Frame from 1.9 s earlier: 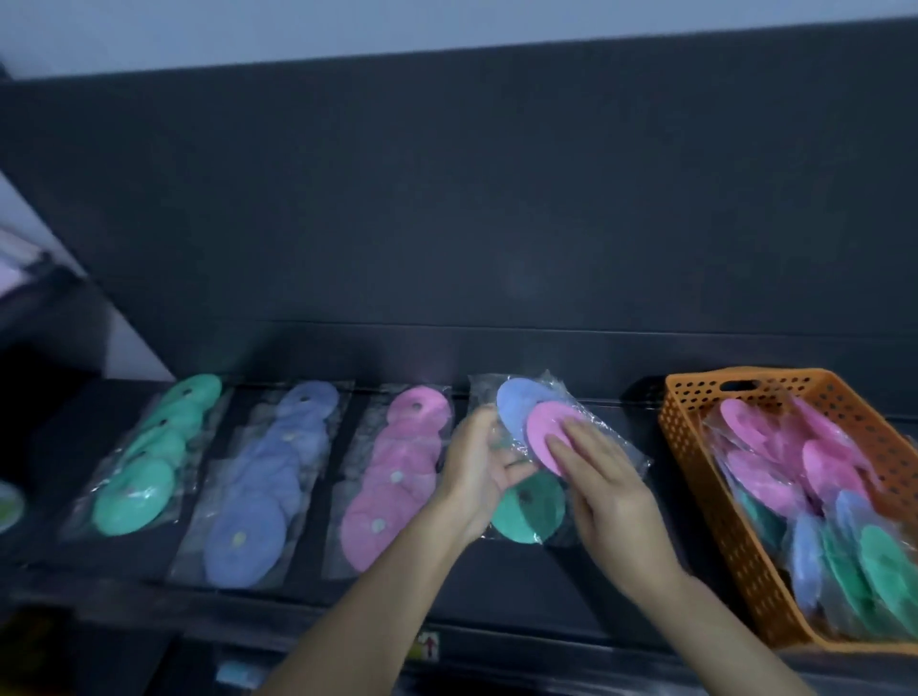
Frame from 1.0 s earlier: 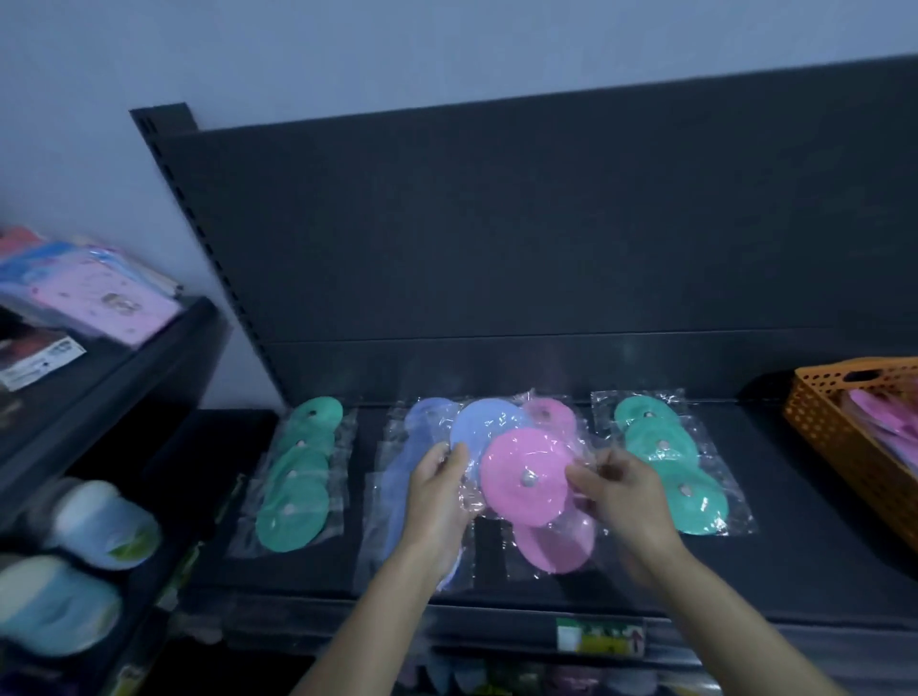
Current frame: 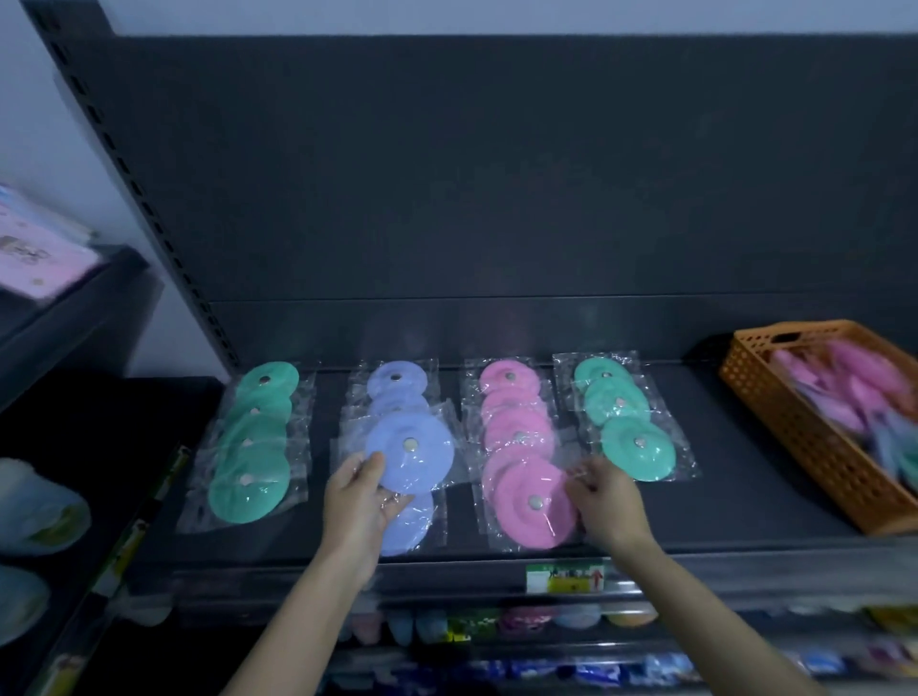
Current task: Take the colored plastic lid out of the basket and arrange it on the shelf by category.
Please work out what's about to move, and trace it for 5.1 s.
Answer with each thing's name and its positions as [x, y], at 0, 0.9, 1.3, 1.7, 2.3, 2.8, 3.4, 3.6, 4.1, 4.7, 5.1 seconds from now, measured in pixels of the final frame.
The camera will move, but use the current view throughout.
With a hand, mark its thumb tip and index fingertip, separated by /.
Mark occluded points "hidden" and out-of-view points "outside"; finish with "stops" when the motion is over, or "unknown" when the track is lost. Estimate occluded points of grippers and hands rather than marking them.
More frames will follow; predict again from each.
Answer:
blue plastic lid: [409, 449] [512, 429] [655, 437] [709, 432] [693, 426] [682, 420] [692, 380] [704, 382] stops
green plastic lid: [638, 448] [638, 448] [638, 448] [638, 448] [638, 448] [636, 446] [634, 401] [622, 398] [450, 418] [256, 499] [252, 513]
orange plastic basket: [835, 419] [835, 419] [835, 419] [835, 419] [896, 425] outside stops
left hand: [385, 457]/[392, 464] [489, 427]/[498, 425] [619, 422]/[630, 426] [648, 483]/[635, 401] [639, 478]/[628, 402] [633, 451]/[599, 393] [598, 386]/[596, 390] [583, 380]/[584, 379] [407, 406]/[407, 409] [210, 479]/[208, 489] [226, 480]/[211, 449]
right hand: [571, 481]/[569, 475] [575, 435]/[577, 412] [690, 435]/[687, 427] [750, 427]/[746, 419] [741, 415]/[738, 379] [699, 428]/[685, 406] [708, 394]/[692, 370] [678, 378]/[670, 364] [532, 416]/[519, 397] [395, 459]/[399, 449] [359, 476]/[364, 452]

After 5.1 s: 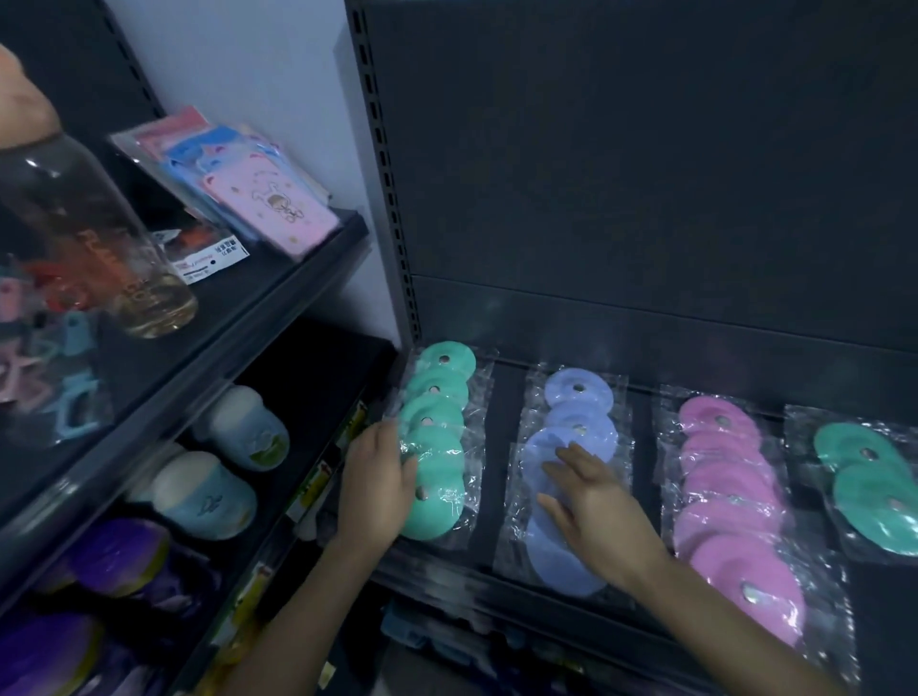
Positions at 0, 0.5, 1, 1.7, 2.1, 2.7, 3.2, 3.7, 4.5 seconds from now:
left hand: [411, 459]/[401, 424] [450, 480]/[441, 428] [519, 492]/[517, 448] [675, 534]/[675, 475] [907, 610]/[885, 535] outside outside outside outside
right hand: [542, 497]/[546, 469] [534, 502]/[542, 466] [532, 548]/[547, 473] [755, 575]/[772, 528] outside outside outside outside outside

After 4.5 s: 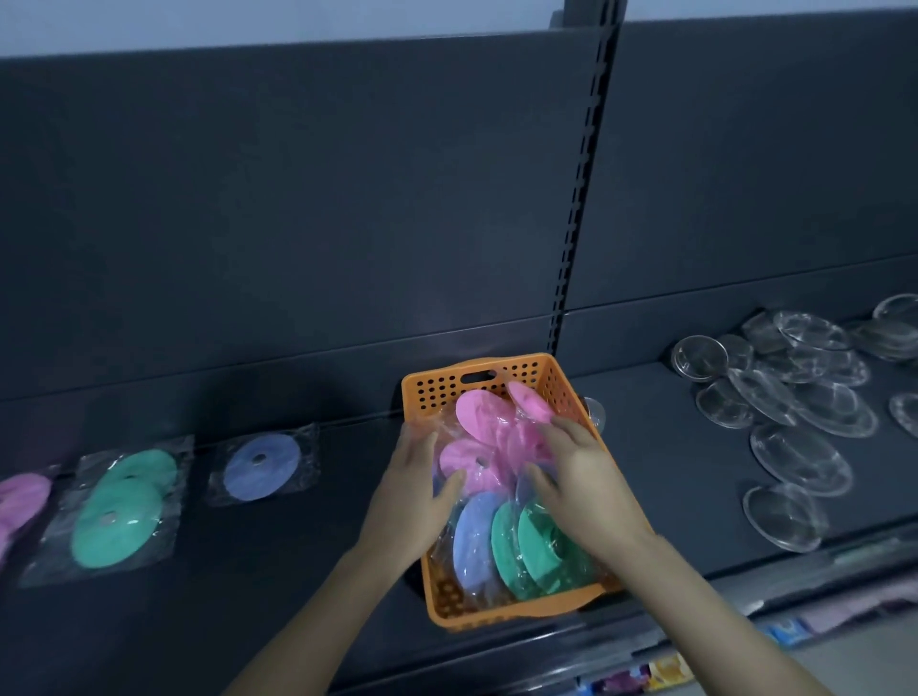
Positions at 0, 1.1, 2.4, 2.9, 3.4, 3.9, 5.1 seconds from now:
orange plastic basket: [509, 495] [604, 476] [610, 465] stops
pink plastic lid: hidden hidden [601, 412] [603, 356] [448, 349] [385, 460] [313, 514]
pink plastic lid: [483, 413] [483, 413] [592, 381] [576, 335] [414, 331] [369, 467] [316, 556]
pink plastic lid: [528, 400] [603, 381] [701, 345] [711, 329] [540, 315] [451, 425] [431, 490]
pink plastic lid: hidden [593, 419] [666, 394] [667, 376] [507, 377] [432, 488] [444, 552]
left hand: [471, 468]/[463, 434] [543, 414]/[529, 390] [597, 407]/[576, 392] [563, 331]/[550, 351] [410, 336]/[403, 355] [368, 470]/[375, 464] [332, 540]/[314, 495]
right hand: [532, 460]/[533, 418] [599, 399]/[601, 371] [696, 373]/[689, 380] [704, 355]/[693, 369] [542, 349]/[536, 365] [452, 447]/[453, 456] [469, 516]/[471, 471]

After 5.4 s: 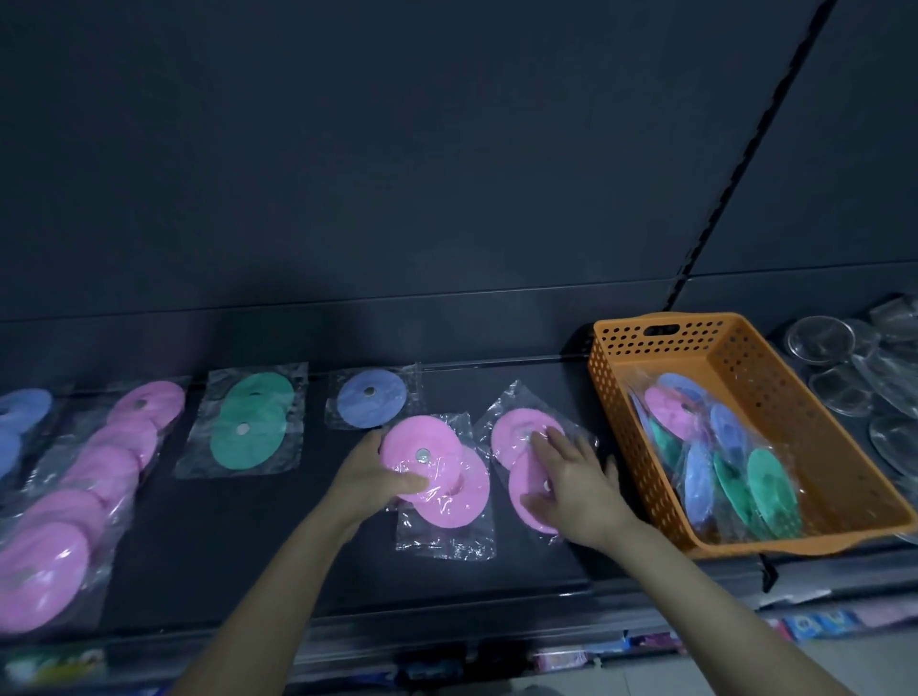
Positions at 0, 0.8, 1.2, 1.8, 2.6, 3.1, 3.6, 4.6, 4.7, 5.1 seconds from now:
pink plastic lid: [422, 456] [426, 434] [514, 450] [515, 421] [506, 407] stops
pink plastic lid: [456, 492] [456, 492] [456, 492] [456, 492] [456, 492] [456, 492] [441, 485] [521, 494] [514, 498] [525, 496]
pink plastic lid: [536, 491] [562, 407] [566, 406] [560, 397] [522, 453] [511, 460] [520, 455] [518, 440] stops
left hand: [426, 485]/[412, 439] [425, 446]/[408, 419] [504, 446]/[485, 398] [517, 426]/[500, 377] [485, 384]/[454, 383] [462, 403]/[452, 379] [425, 461]/[432, 457] [461, 427]/[461, 423] [466, 420]/[460, 411] [450, 433]/[443, 409]
right hand: [526, 493]/[531, 430] [567, 419]/[553, 412] [573, 418]/[554, 397] [567, 407]/[548, 394] [518, 461]/[502, 438] [515, 473]/[497, 442] [501, 493]/[495, 457] [540, 466]/[524, 439] [538, 462]/[522, 432] [556, 459]/[554, 427]

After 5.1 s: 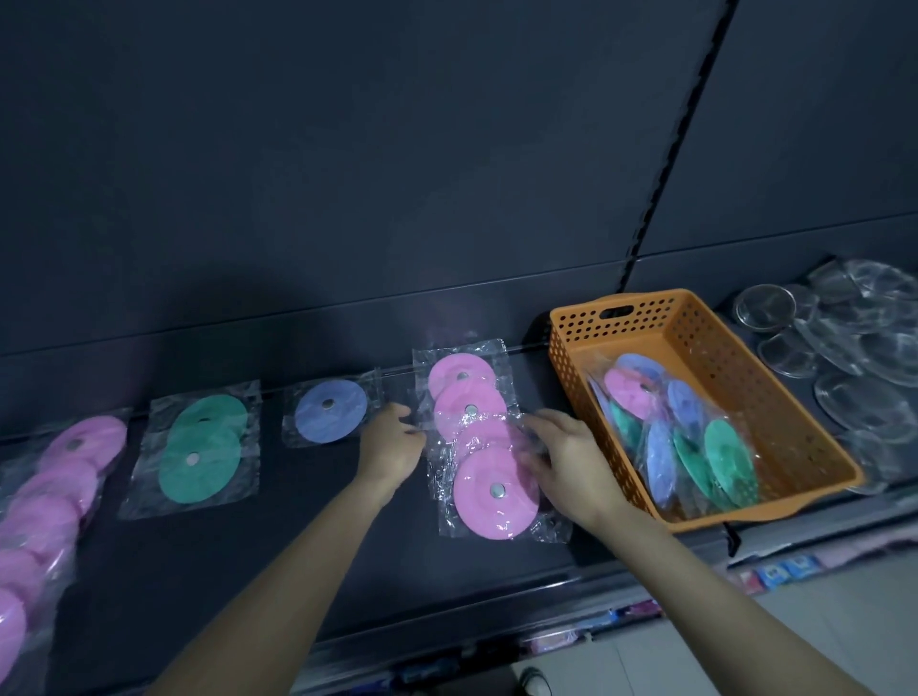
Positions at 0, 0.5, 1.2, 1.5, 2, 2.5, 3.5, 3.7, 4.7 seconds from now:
pink plastic lid: [633, 392] [633, 392] [633, 392] [633, 392] [635, 388] [637, 384] [653, 388] [657, 382] [477, 322]
blue plastic lid: [660, 461] [660, 461] [660, 461] [660, 461] [660, 461] [671, 465] [663, 451] [664, 446] [522, 383]
blue plastic lid: [684, 408] [684, 408] [684, 408] [684, 408] [684, 408] [707, 379] [713, 377] [727, 373] [617, 273]
green plastic lid: [730, 461] [730, 461] [730, 461] [730, 461] [690, 454] [727, 434] [732, 435] [737, 430] [610, 351]
green plastic lid: [694, 466] [694, 466] [694, 466] hidden hidden hidden hidden hidden [657, 441]
left hand: [415, 438]/[407, 413] [419, 430]/[412, 410] [446, 397]/[440, 371] [562, 391]/[559, 348] [679, 415]/[673, 371] [691, 448]/[674, 375] [682, 447]/[639, 353] [677, 439]/[639, 355] [491, 351]/[482, 329]
right hand: [523, 453]/[519, 420] [508, 458]/[518, 414] [483, 482]/[489, 410] [623, 418]/[635, 369] [678, 478]/[697, 415] [711, 393]/[714, 394] [735, 403]/[723, 388] [745, 407]/[733, 385] [625, 341]/[631, 311]

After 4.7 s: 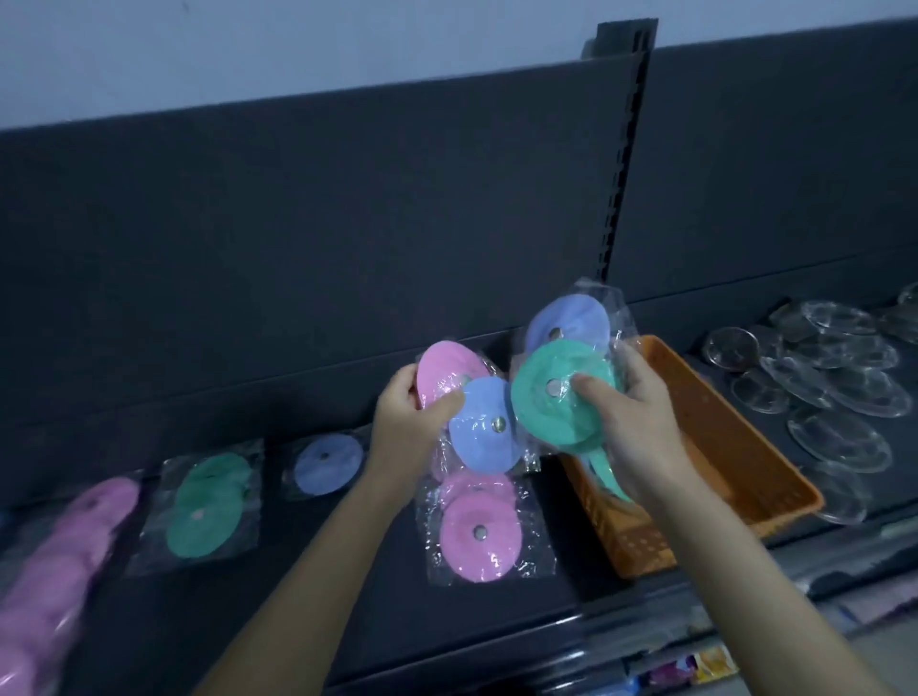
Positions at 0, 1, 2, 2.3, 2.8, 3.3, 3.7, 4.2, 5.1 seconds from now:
pink plastic lid: [449, 373] [328, 520] [314, 531] [310, 534] [310, 534] [310, 534] [310, 534] [310, 534] [324, 540]
blue plastic lid: [488, 425] [361, 580] [356, 574] [356, 574] [356, 574] [356, 574] [356, 574] [356, 574] [348, 573]
blue plastic lid: [568, 324] [403, 446] [380, 482] stops
green plastic lid: [562, 392] [392, 514] [256, 565] [233, 576] [181, 616] [149, 619] [121, 640] [128, 632] [128, 632]
green plastic lid: [605, 471] hidden [257, 594] [191, 561] [193, 558] [184, 550] [187, 559] stops
left hand: [460, 397]/[452, 378] [335, 502]/[329, 504] [246, 565]/[238, 531] [161, 577]/[153, 556] [130, 568]/[127, 581] [101, 587]/[110, 590] [116, 583]/[146, 531] [153, 582]/[166, 531] [339, 547]/[323, 512]
right hand: [572, 382]/[573, 356] [412, 493]/[412, 480] [281, 558]/[297, 552] [273, 562]/[280, 564] [234, 585]/[215, 580] [201, 583]/[200, 565] [168, 592]/[180, 538] [179, 626]/[216, 533] [363, 608]/[357, 538]

